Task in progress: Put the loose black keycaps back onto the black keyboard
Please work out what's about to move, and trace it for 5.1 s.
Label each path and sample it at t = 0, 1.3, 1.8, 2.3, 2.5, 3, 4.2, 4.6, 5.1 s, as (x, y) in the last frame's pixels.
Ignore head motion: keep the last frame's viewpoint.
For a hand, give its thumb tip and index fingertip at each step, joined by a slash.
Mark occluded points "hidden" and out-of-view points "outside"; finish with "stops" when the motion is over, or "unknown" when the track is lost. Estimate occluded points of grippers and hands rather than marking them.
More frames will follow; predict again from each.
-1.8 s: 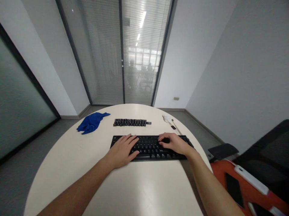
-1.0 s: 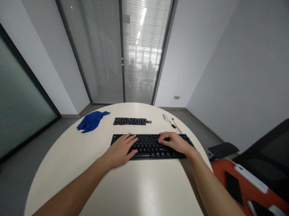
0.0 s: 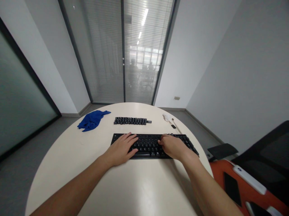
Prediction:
black keycap: (145, 124) (144, 123) (145, 125) (148, 130) (151, 133) (156, 140) stops
right hand: (160, 141)/(161, 144) (148, 128)/(146, 122) (147, 128)/(146, 124) (150, 129)/(150, 130) (152, 132)/(151, 133) (157, 141)/(155, 143) (157, 142)/(155, 141) stops

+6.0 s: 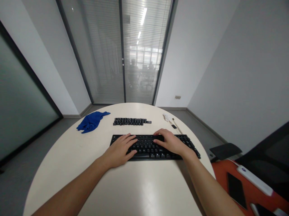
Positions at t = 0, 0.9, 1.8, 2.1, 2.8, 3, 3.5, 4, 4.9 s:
black keycap: (142, 124) (142, 124) (143, 124) (146, 128) (152, 140) stops
right hand: (154, 140)/(154, 135) (154, 142)/(155, 136) (144, 127)/(143, 124) (148, 129)/(147, 128) (154, 142)/(151, 140) stops

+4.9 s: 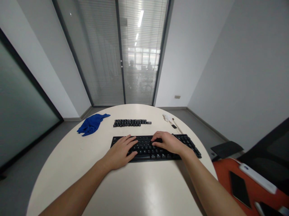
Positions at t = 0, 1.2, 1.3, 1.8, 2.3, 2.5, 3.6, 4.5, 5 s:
black keycap: (140, 125) (140, 125) (140, 125) (140, 125) (140, 125) (140, 125) (139, 125) (147, 141) (147, 141)
right hand: (153, 144)/(151, 142) (153, 143)/(152, 143) (152, 142)/(153, 143) (150, 143)/(151, 143) (151, 143)/(152, 143) (151, 144)/(152, 143) (142, 128)/(142, 127) (148, 144)/(146, 141) (148, 144)/(146, 142)

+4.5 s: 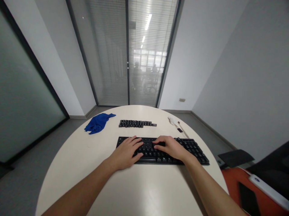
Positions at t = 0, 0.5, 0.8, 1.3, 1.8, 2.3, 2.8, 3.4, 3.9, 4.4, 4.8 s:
black keycap: (142, 126) (142, 126) (142, 126) (142, 126) (142, 126) (142, 126) (142, 126) (142, 126) (144, 128) (151, 142) (150, 144)
right hand: (154, 146)/(153, 143) (154, 146)/(152, 144) (153, 146)/(153, 145) (158, 146)/(155, 146) (159, 147)/(154, 147) (156, 152)/(153, 150) (155, 152)/(157, 153) (146, 129)/(146, 126) (146, 129)/(145, 128) (151, 143)/(149, 142) (152, 146)/(150, 144)

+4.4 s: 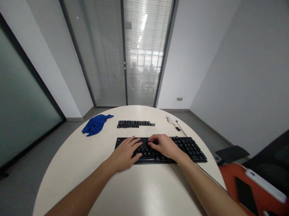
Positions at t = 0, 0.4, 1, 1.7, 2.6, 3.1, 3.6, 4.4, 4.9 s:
black keycap: (138, 127) (138, 127) (138, 127) (138, 127) (138, 127) (138, 127) (138, 127) (139, 126) (144, 133)
right hand: (149, 143)/(148, 142) (151, 146)/(149, 144) (147, 165)/(147, 144) (144, 180)/(147, 144) (140, 170)/(148, 146) (141, 153)/(150, 150) (149, 143)/(150, 146) stops

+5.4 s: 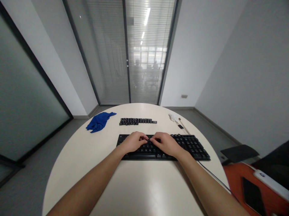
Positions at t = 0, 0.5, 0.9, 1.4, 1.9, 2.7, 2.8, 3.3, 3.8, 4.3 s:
left hand: (147, 141)/(149, 141) (147, 142)/(149, 141) (147, 143)/(150, 142) (148, 143)/(149, 144) (147, 143)/(149, 140) (146, 143)/(147, 143) (146, 143)/(147, 144) (148, 147)/(146, 147) (149, 140)/(144, 144) (136, 127)/(138, 125)
right hand: (151, 139)/(150, 142) (151, 139)/(150, 142) (151, 139)/(150, 142) (151, 140)/(150, 143) (153, 140)/(152, 142) (152, 144)/(148, 144) (152, 144)/(147, 144) (153, 141)/(150, 142) (154, 138)/(151, 135) (154, 138)/(151, 135)

